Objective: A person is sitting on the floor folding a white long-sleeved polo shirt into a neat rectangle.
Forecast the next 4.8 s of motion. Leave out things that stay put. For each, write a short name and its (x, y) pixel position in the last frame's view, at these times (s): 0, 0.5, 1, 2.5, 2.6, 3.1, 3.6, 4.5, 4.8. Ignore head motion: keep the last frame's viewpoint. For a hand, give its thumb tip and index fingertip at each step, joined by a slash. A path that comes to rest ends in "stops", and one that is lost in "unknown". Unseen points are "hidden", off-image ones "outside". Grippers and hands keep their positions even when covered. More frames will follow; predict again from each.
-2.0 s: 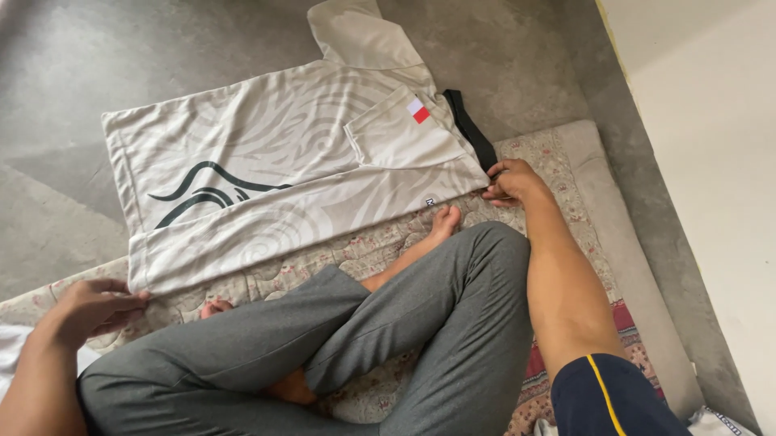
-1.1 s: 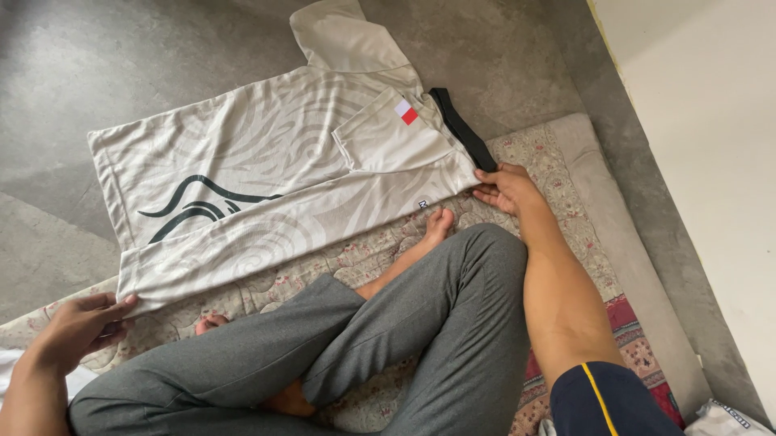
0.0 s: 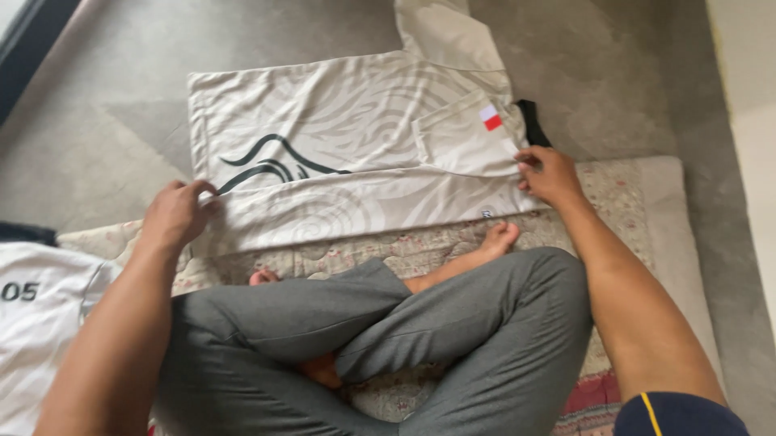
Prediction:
white patterned polo shirt with black collar and red-white flag patch: (361, 151) (360, 148) (355, 150) (355, 148) (355, 148) (351, 148) (366, 144) (391, 140) (391, 140)
left hand: (215, 206)/(213, 197) (216, 199)/(210, 195) (199, 191)/(205, 194) (204, 185)/(205, 180) (202, 184)/(201, 178) (249, 221)/(241, 217) (255, 233)/(246, 221) (327, 198)/(326, 179) (456, 146)/(453, 118)
right hand: (524, 171)/(517, 160) (510, 164)/(507, 150) (497, 150)/(495, 130) (500, 150)/(499, 141) (504, 146)/(503, 139) (493, 161)/(491, 164) (526, 177)/(523, 174) (513, 219)/(522, 185) (509, 222)/(521, 182)

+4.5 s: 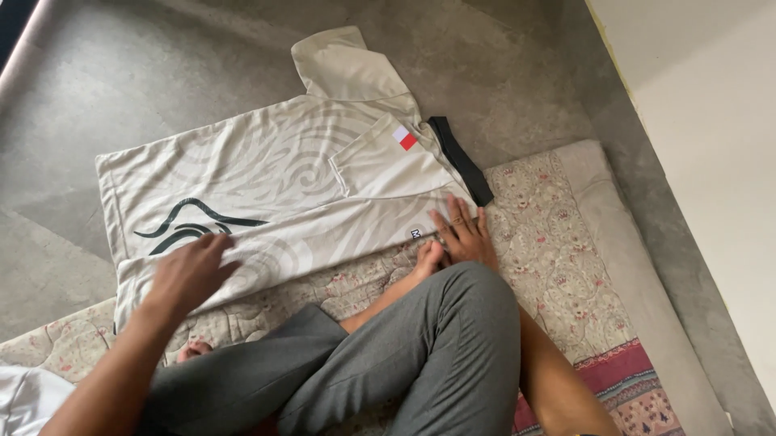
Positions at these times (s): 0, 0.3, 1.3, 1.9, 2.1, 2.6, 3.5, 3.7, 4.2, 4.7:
white patterned polo shirt with black collar and red-white flag patch: (291, 194) (291, 194) (294, 192) (290, 196) (287, 197) (278, 205) (271, 203) (277, 194) stops
left hand: (234, 267)/(231, 246) (362, 183)/(352, 156) (398, 187)/(394, 170) (383, 225)/(369, 202) (350, 220)/(331, 205) (349, 229)/(325, 207) (358, 229)/(345, 204) (375, 239)/(365, 198) (272, 242)/(259, 217) (252, 247)/(241, 235)
right hand: (433, 246)/(432, 212) (431, 249)/(432, 208) (429, 249)/(431, 206) (429, 253)/(433, 207) (427, 251)/(433, 208) (438, 218)/(431, 205) (428, 209)/(426, 198) (405, 230)/(396, 204) (474, 183)/(463, 168) (420, 177)/(420, 160)

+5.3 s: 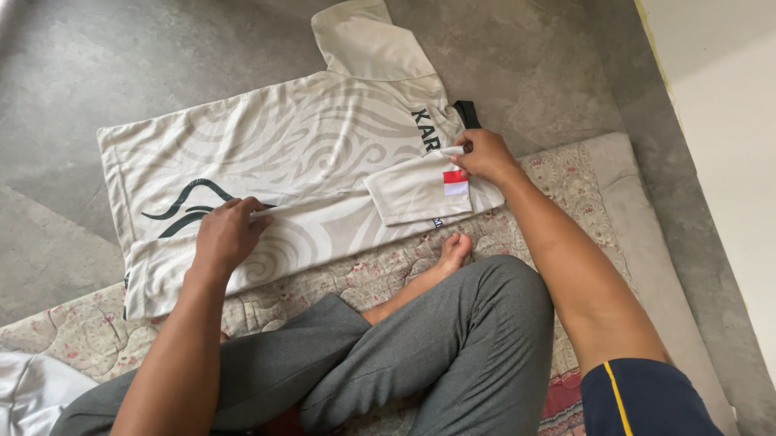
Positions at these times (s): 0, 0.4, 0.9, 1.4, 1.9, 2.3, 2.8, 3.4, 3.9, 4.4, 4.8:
white patterned polo shirt with black collar and red-white flag patch: (303, 173) (299, 172) (311, 176) (314, 178) (309, 177) (312, 173) (306, 190) (311, 205) (301, 207) (303, 210) (303, 218)
left hand: (265, 222)/(260, 212) (178, 281)/(151, 269) (150, 310)/(136, 331) (137, 306)/(138, 309) (130, 298)/(133, 306) (132, 297)/(125, 298) (118, 343)/(124, 343) (141, 340)/(127, 350) (116, 200)/(95, 170) (80, 152)/(81, 146) (58, 183)/(55, 173)
right hand: (457, 160)/(457, 148) (507, 199)/(515, 196) (500, 203)/(503, 210) (500, 200)/(507, 201) (498, 196)/(501, 192) (499, 187)/(507, 184) (517, 197)/(518, 185) (513, 223)/(522, 214) (465, 116)/(463, 98) (432, 71)/(429, 66) (447, 78)/(446, 69)

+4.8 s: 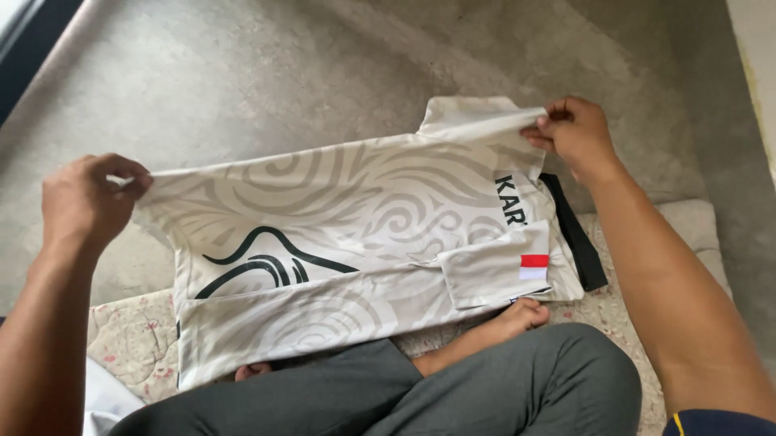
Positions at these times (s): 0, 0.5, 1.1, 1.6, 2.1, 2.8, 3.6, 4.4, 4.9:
white patterned polo shirt with black collar and red-white flag patch: (370, 248) (376, 277) stops
left hand: (140, 190)/(138, 179) (189, 315)/(188, 285) (225, 297)/(214, 276) (230, 295)/(215, 275) (224, 290)/(211, 272) (186, 257)/(173, 262) (189, 269)/(188, 258) (185, 264)/(182, 252) (181, 262)/(177, 251)
right hand: (543, 125)/(543, 114) (537, 220)/(539, 199) (496, 215)/(485, 207) (443, 269)/(456, 211) (476, 275)/(469, 260) (546, 211)/(528, 193) (543, 210)/(542, 194) (549, 202)/(534, 193) (552, 194)/(554, 187)

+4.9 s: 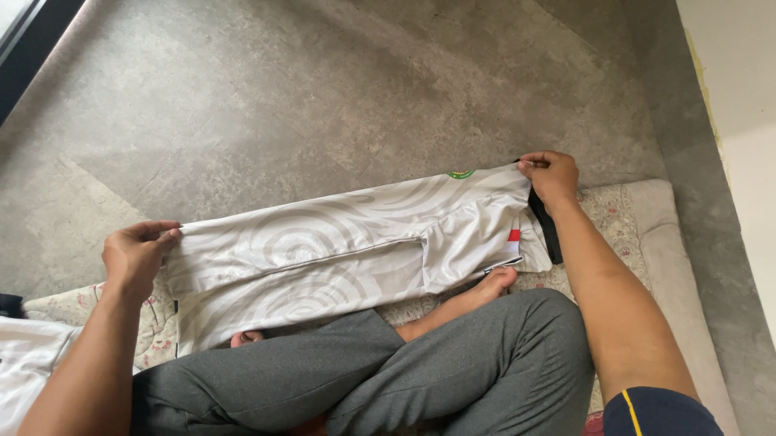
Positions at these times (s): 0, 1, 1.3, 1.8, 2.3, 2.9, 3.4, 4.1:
left hand: (177, 236)/(172, 227) (177, 232)/(161, 221) (208, 261)/(203, 252) (198, 299)/(194, 287) (185, 239)/(181, 227) (168, 232)/(158, 233) (190, 268)/(177, 265) (386, 302)/(402, 269)
right hand: (521, 169)/(523, 162) (525, 171)/(531, 161) (460, 184)/(464, 179) (414, 264)/(419, 253) (507, 171)/(499, 161) (514, 171)/(524, 170) (475, 176)/(479, 168) (520, 275)/(514, 253)

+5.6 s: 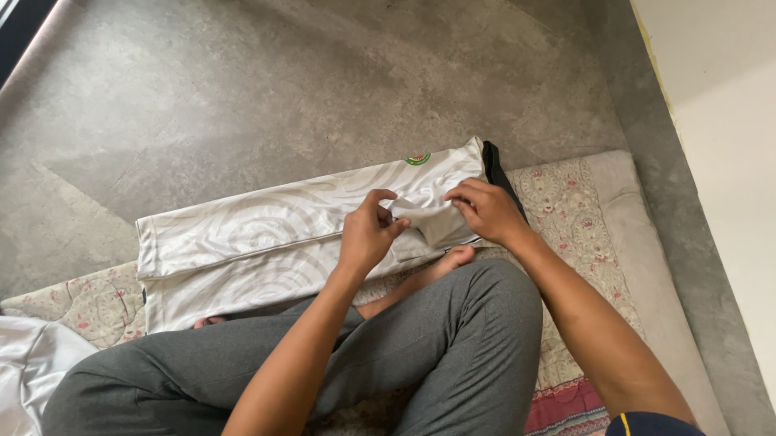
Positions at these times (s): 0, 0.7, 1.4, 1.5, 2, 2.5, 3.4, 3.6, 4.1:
left hand: (407, 226)/(394, 201) (414, 227)/(415, 218) (408, 219)/(404, 209) (404, 218)/(406, 208) (394, 206)/(401, 200) (374, 205)/(380, 200) (389, 220)/(389, 190) (395, 219)/(392, 200) (382, 197)/(362, 172)
right hand: (455, 204)/(448, 201) (421, 220)/(426, 214) (415, 240)/(415, 191) (419, 227)/(416, 196) (423, 208)/(423, 195) (466, 228)/(445, 203) (459, 179)/(458, 158) (458, 173)/(462, 158) (457, 183)/(447, 176)

